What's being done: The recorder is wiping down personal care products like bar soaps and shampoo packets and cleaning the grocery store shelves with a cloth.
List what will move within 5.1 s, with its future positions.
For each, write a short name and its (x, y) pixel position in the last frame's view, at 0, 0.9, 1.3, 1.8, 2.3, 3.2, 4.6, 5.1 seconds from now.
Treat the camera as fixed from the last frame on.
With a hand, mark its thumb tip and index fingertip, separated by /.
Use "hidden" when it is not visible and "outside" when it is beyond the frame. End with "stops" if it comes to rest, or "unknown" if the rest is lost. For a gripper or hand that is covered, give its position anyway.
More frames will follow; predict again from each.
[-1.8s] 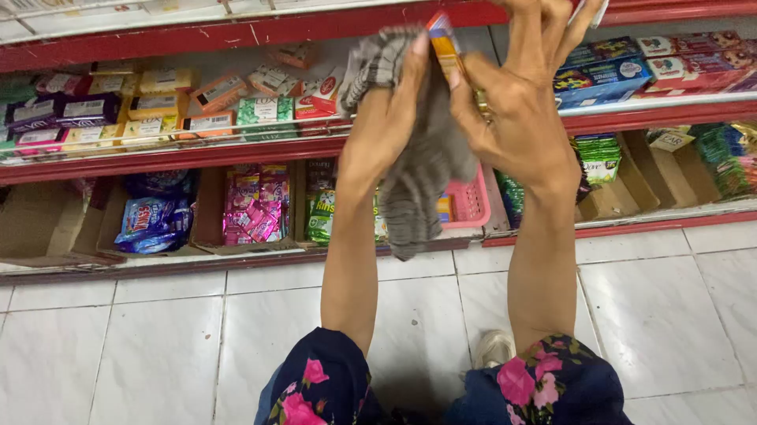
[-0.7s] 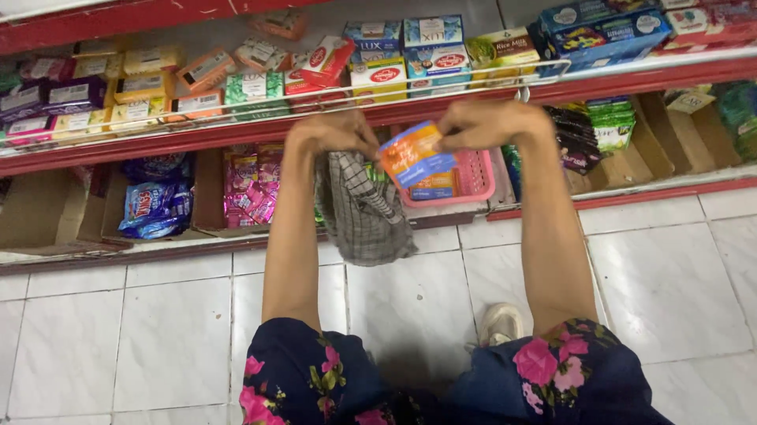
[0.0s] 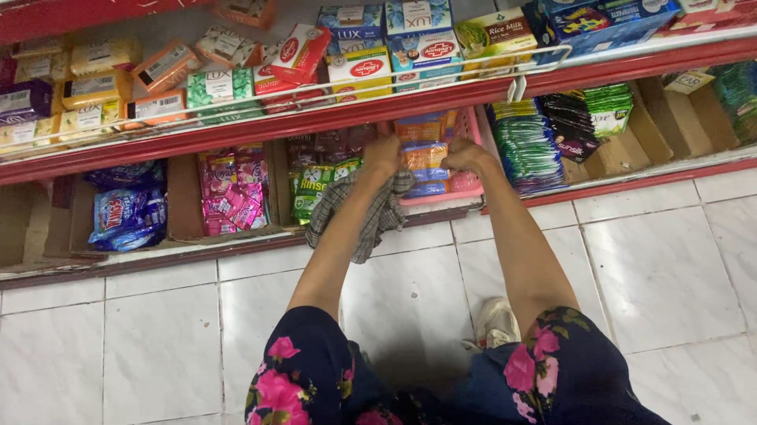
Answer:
grey checked cloth: (358, 215) (355, 228) (358, 230) (358, 226) (375, 220) (392, 121) (412, 197) (358, 158)
orange and blue shampoo sachet: (425, 161) (429, 194) stops
orange and blue shampoo sachet: hidden hidden hidden hidden hidden hidden (450, 98) outside
left hand: (398, 158)/(394, 157) (400, 155)/(398, 150) (403, 156)/(400, 153) (405, 154)/(403, 151) (402, 175)/(393, 162) (315, 39)/(331, 86) (411, 90)/(407, 75) (230, 36)/(352, 75)
right hand: (443, 168)/(448, 170) (447, 148)/(455, 140) (442, 154)/(449, 152) (440, 144)/(444, 153) (438, 128)/(449, 125) (528, 71)/(512, 64) (453, 52)/(485, 11) outside

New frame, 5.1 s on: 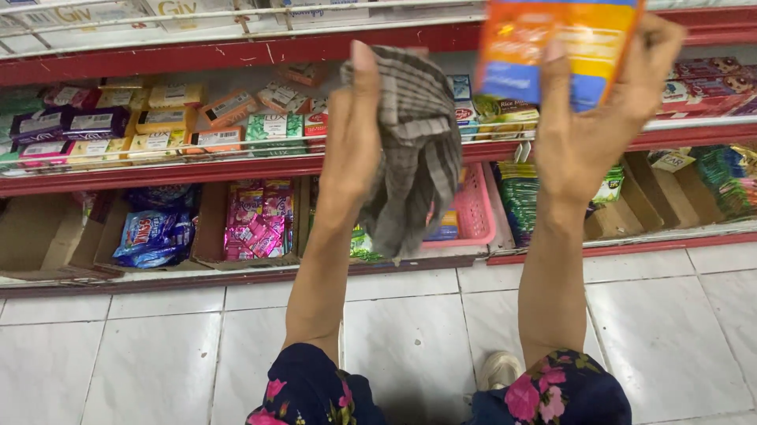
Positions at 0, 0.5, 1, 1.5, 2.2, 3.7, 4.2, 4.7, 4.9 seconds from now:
grey checked cloth: (410, 148) (444, 99) (428, 122) (421, 112) (441, 133) (423, 143) (428, 136) (406, 146) (379, 149)
orange and blue shampoo sachet: (556, 50) (492, 71) (486, 82) (423, 117) (410, 72) (458, 71) (430, 59) (450, 92) (437, 103)
left hand: (362, 62)/(409, 100) (463, 112)/(393, 25) (423, 83)/(445, 90) (411, 78)/(417, 60) (410, 89)/(388, 53) (441, 92)/(436, 72) (369, 70)/(362, 51) (405, 66)/(403, 60) (395, 68)/(390, 60)
right hand: (551, 36)/(577, 19) (485, 83)/(485, 73) (482, 109)/(472, 82) (416, 109)/(487, 38) (478, 93)/(472, 96) (464, 89)/(468, 84) (487, 108)/(487, 65) (472, 85)/(471, 81) (448, 97)/(449, 91)

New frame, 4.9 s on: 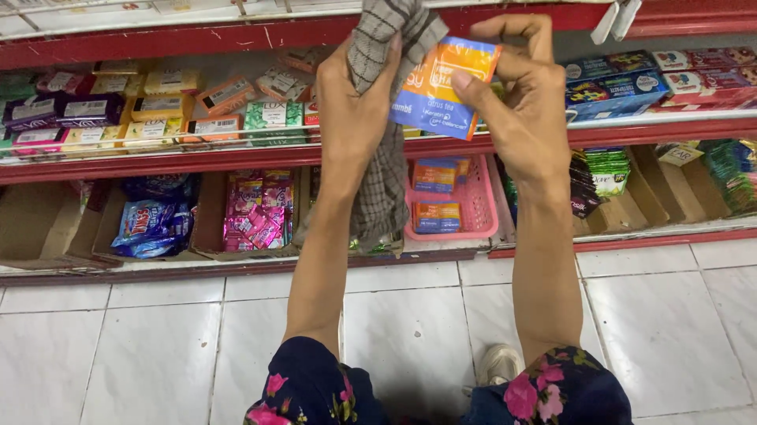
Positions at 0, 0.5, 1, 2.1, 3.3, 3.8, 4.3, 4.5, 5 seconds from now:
grey checked cloth: (381, 136) (368, 177) (365, 198) (394, 231) (400, 232) (398, 232) (402, 228) (401, 228) (397, 223)
orange and blue shampoo sachet: (444, 86) (439, 102) (457, 120) (440, 202) (446, 208) stops
left hand: (398, 47)/(393, 38) (378, 80)/(387, 74) (410, 126)/(412, 116) (417, 200)/(414, 200) (433, 190)/(425, 190) (434, 175)/(425, 172) (429, 176)/(420, 174) (431, 177)/(422, 177) (424, 170)/(422, 163)
right hand: (455, 80)/(456, 73) (460, 89)/(459, 88) (477, 108)/(472, 99) (460, 213)/(464, 213) (454, 174)/(470, 170) (450, 177)/(466, 170) (453, 169)/(460, 174) (452, 166)/(458, 166) (447, 166)/(454, 159)

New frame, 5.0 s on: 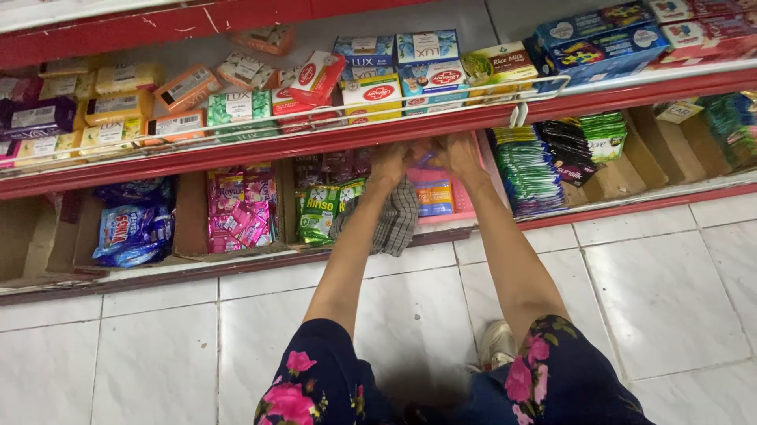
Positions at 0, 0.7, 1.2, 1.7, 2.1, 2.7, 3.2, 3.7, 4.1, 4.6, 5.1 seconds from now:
grey checked cloth: (384, 216) (360, 219) (320, 213) (370, 117) (378, 136) (351, 98) (373, 116) (394, 86) (410, 116) (423, 126) (451, 161)
orange and blue shampoo sachet: hidden (414, 193) (421, 138) (465, 45) (404, 22) (390, 31) (414, 51) (419, 107) (430, 93) (429, 137) (459, 110)
left hand: (408, 159)/(405, 151) (403, 182)/(405, 178) (371, 134)/(368, 125) (268, 43)/outside (396, 63)/outside (385, 71)/(378, 22) (406, 76)/(411, 38) (382, 59)/(397, 55) (385, 63)/(404, 70) (419, 88)/(423, 83) (455, 136)/(453, 86)
right hand: (431, 153)/(438, 145) (432, 165)/(421, 162) (440, 119)/(450, 120) (472, 43)/(478, 49) (391, 79)/(398, 69) (408, 70)/(421, 86) (409, 48)/(462, 60) (446, 69)/(464, 50) (411, 77)/(435, 66) (456, 88)/(458, 57) (470, 63)/(489, 63)

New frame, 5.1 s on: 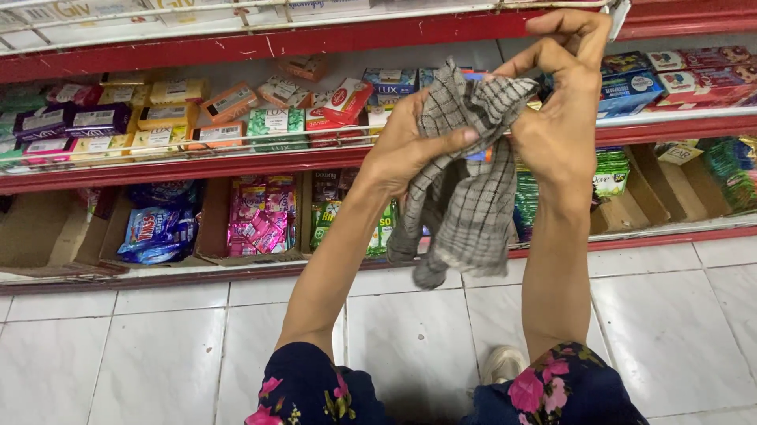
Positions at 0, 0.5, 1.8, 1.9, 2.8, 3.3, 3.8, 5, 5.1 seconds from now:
grey checked cloth: (467, 165) (449, 153) (413, 160) (413, 154) (436, 119) (408, 150) (414, 154) (406, 161) (416, 155)
orange and blue shampoo sachet: (477, 124) (464, 159) (427, 139) (428, 131) (469, 74) (436, 111) (449, 122) (447, 123) (461, 126)
left hand: (472, 144)/(473, 106) (477, 136)/(475, 123) (413, 89)/(435, 120) (421, 117)/(439, 113) (447, 95)/(468, 65) (418, 85)/(423, 90) (418, 87)/(436, 105) (396, 76)/(402, 95) (391, 73)/(403, 85)
right hand: (487, 87)/(502, 87) (491, 101)/(487, 85) (459, 131)/(472, 123) (469, 135)/(475, 121) (467, 80)/(467, 100) (442, 91)/(444, 111) (445, 97)/(456, 100) (450, 105)/(467, 103) (456, 102)/(470, 99)

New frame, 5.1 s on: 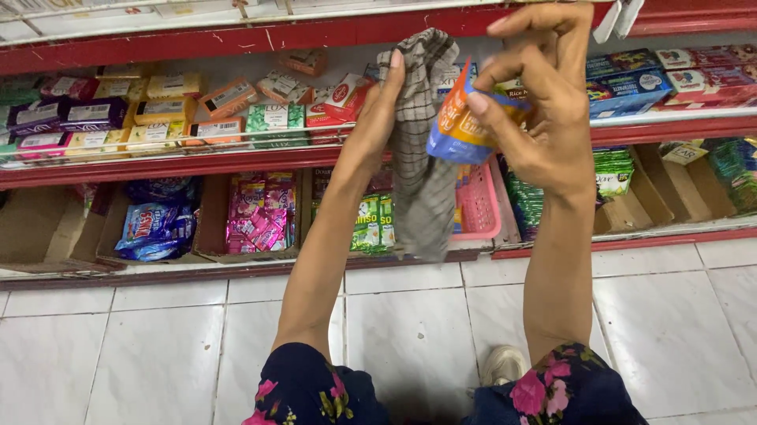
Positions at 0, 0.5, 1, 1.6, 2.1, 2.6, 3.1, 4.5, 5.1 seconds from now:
grey checked cloth: (422, 148) (421, 150) (390, 163) (387, 157) (407, 170) (385, 163) (391, 176) (389, 234) (394, 248)
orange and blue shampoo sachet: (471, 118) (456, 117) (436, 117) (459, 92) (442, 85) (428, 99) (458, 127) (445, 202) (443, 211)
left hand: (397, 61)/(409, 74) (431, 87)/(420, 79) (403, 53)/(410, 92) (418, 71)/(415, 85) (410, 61)/(414, 54) (371, 56)/(381, 58) (425, 115)/(401, 102) (421, 205)/(410, 190) (427, 211)/(421, 207)
right hand: (466, 93)/(481, 90) (463, 82)/(486, 81) (450, 85)/(474, 96) (481, 63)/(496, 75) (458, 87)/(478, 98) (467, 87)/(482, 94) (475, 96)/(483, 96) (472, 186)/(477, 187) (461, 201)/(465, 203)

